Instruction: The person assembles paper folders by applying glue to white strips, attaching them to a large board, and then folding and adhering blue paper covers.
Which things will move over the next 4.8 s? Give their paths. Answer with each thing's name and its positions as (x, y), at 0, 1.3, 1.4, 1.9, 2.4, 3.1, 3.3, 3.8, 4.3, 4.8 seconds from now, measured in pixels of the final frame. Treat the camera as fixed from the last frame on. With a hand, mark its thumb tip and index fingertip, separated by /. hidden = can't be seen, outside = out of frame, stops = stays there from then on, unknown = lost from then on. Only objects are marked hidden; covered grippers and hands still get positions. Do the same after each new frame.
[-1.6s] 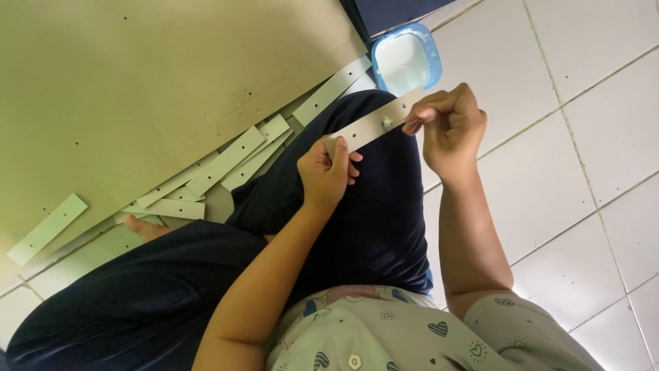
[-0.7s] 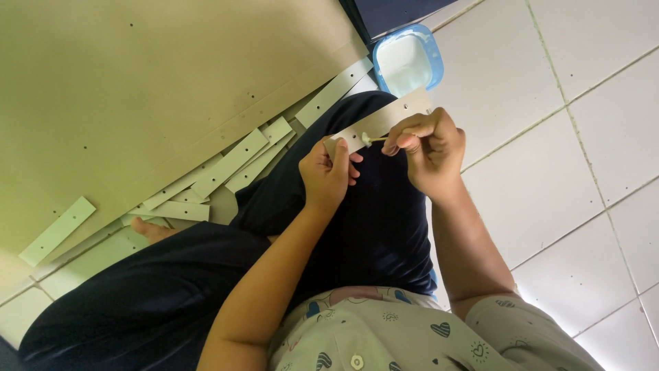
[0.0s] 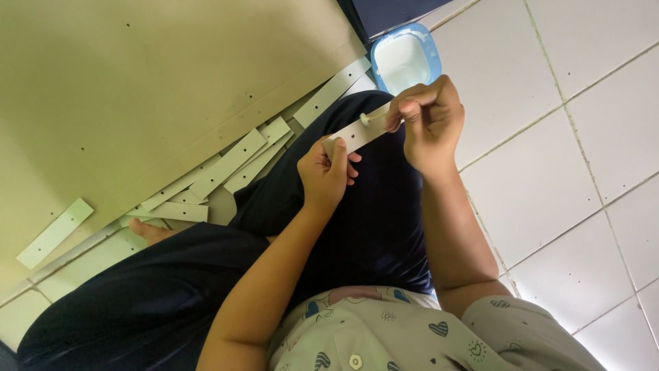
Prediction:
thin glue applicator stick: (388, 112) (421, 108) (423, 111) (427, 111) (413, 101) (404, 109) (395, 117) (386, 126) (401, 110) (411, 100)
right hand: (405, 101)/(406, 105) (431, 82)/(440, 100) (433, 89)/(442, 105) (438, 90)/(446, 107) (431, 80)/(439, 91) (420, 84)/(432, 100) (398, 90)/(418, 107) (391, 105)/(408, 115) (422, 81)/(434, 97) (444, 61)/(452, 84)

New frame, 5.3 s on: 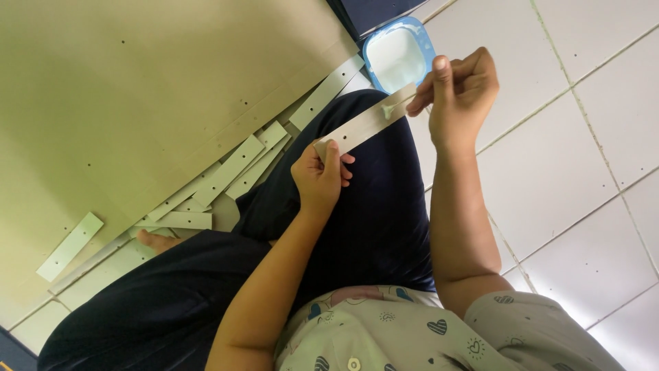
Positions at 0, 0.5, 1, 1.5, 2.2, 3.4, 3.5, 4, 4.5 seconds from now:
white cardboard strip with two holes: (367, 124) (368, 120) (364, 100) (362, 99) (285, 120) (217, 120) stops
thin glue applicator stick: (410, 99) (434, 80) (428, 58) (418, 89) stops
left hand: (332, 143)/(343, 148) (329, 141)/(340, 148) (324, 112)/(334, 125) (321, 108)/(331, 121) (210, 142)/(253, 142) (190, 149)/(189, 159) (199, 153)/(200, 166) (207, 166)/(215, 156) (212, 167)/(220, 158)
right hand: (440, 54)/(450, 79) (484, 55)/(483, 74) (446, 45)/(448, 53) (424, 62)/(427, 52) (344, 88)/(343, 95) (249, 99)/(250, 96) stops

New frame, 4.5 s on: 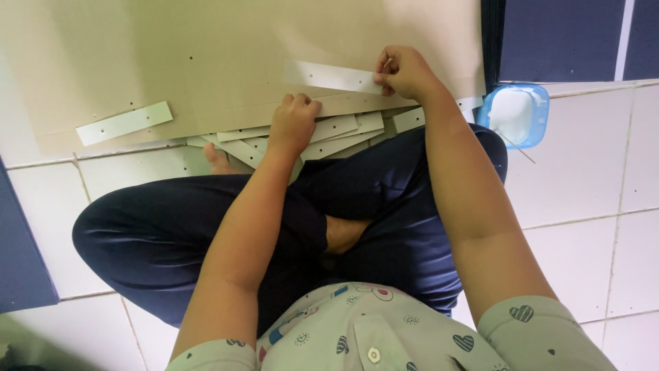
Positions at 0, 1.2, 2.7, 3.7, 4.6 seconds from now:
left hand: (298, 117)/(310, 113) (306, 105)/(311, 100) (308, 98)/(272, 107) (322, 97)/(324, 100) (321, 96)/(319, 102)

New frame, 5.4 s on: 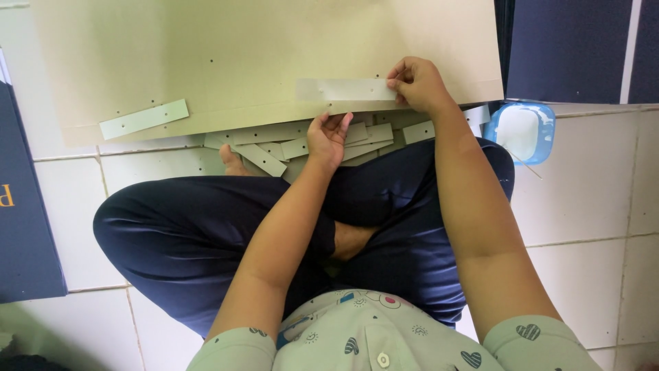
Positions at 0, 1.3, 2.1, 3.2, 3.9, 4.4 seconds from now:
white cardboard strip with two holes: (347, 90) (344, 78) stops
left hand: (327, 114)/(333, 114) (373, 101)/(372, 104) (366, 106)/(367, 106) (338, 95)/(369, 95) (357, 95)/(360, 105) (360, 106)/(356, 108)

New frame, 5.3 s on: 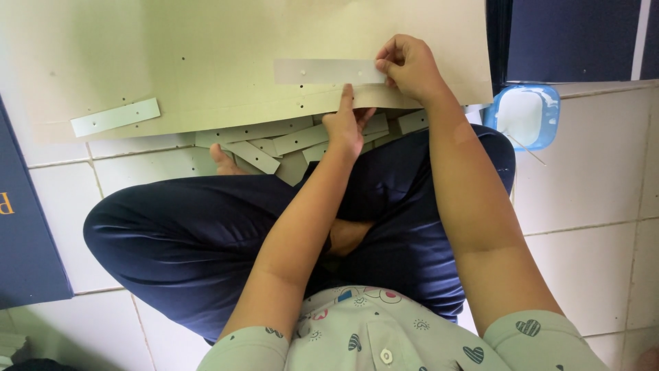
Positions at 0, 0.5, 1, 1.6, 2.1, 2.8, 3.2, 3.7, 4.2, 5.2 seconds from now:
white cardboard strip with two holes: (331, 71) (331, 70) (331, 70) (332, 70) (334, 73) (339, 104) (335, 82) (337, 90) (337, 93) (332, 101)
large beige paper board: (248, 59) (247, 61) (247, 61) (247, 61) (249, 57) (247, 69) (246, 73) (245, 71) (243, 62) (238, 67)
left hand: (349, 85)/(351, 93) (355, 111)/(358, 110) (362, 125)/(364, 133) (309, 134)/(316, 137) (282, 111)/(267, 110) (287, 118)/(293, 111) (295, 108)/(285, 117) (304, 107)/(284, 112) (290, 107)/(288, 116) (298, 106)/(290, 113)
right hand: (379, 62)/(380, 61) (381, 62)/(383, 61) (379, 63)/(382, 62) (381, 62)/(384, 61) (382, 64)/(384, 64) (377, 91)/(378, 91) (379, 80)/(381, 79) (380, 84)/(380, 84) (378, 86)/(380, 86) (362, 114)/(359, 88)

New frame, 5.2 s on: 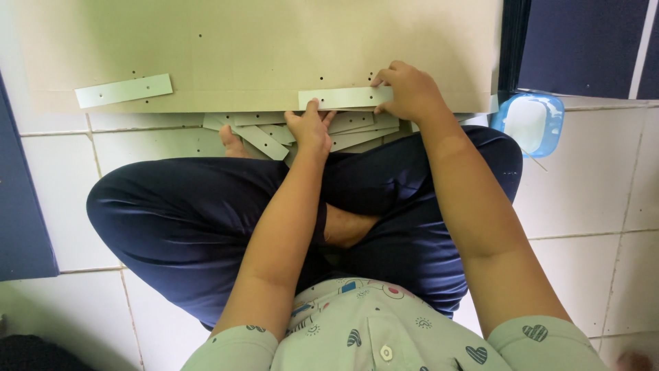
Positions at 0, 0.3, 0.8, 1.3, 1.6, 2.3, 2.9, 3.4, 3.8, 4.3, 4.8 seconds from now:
left hand: (313, 100)/(303, 106) (311, 101)/(303, 105) (308, 101)/(300, 104) (311, 99)/(301, 105) (312, 99)/(302, 105) (311, 99)/(301, 102) (310, 99)/(298, 103) (307, 99)/(299, 101) (306, 98)/(299, 101) (304, 93)/(296, 95) (307, 93)/(285, 102)
right hand: (376, 113)/(375, 88) (375, 116)/(375, 91) (371, 118)/(373, 91) (375, 119)/(374, 91) (376, 118)/(374, 91) (378, 121)/(378, 93) (377, 122)/(377, 93) (374, 122)/(374, 91) (372, 121)/(372, 91) (367, 109)/(376, 80) (365, 112)/(364, 113)

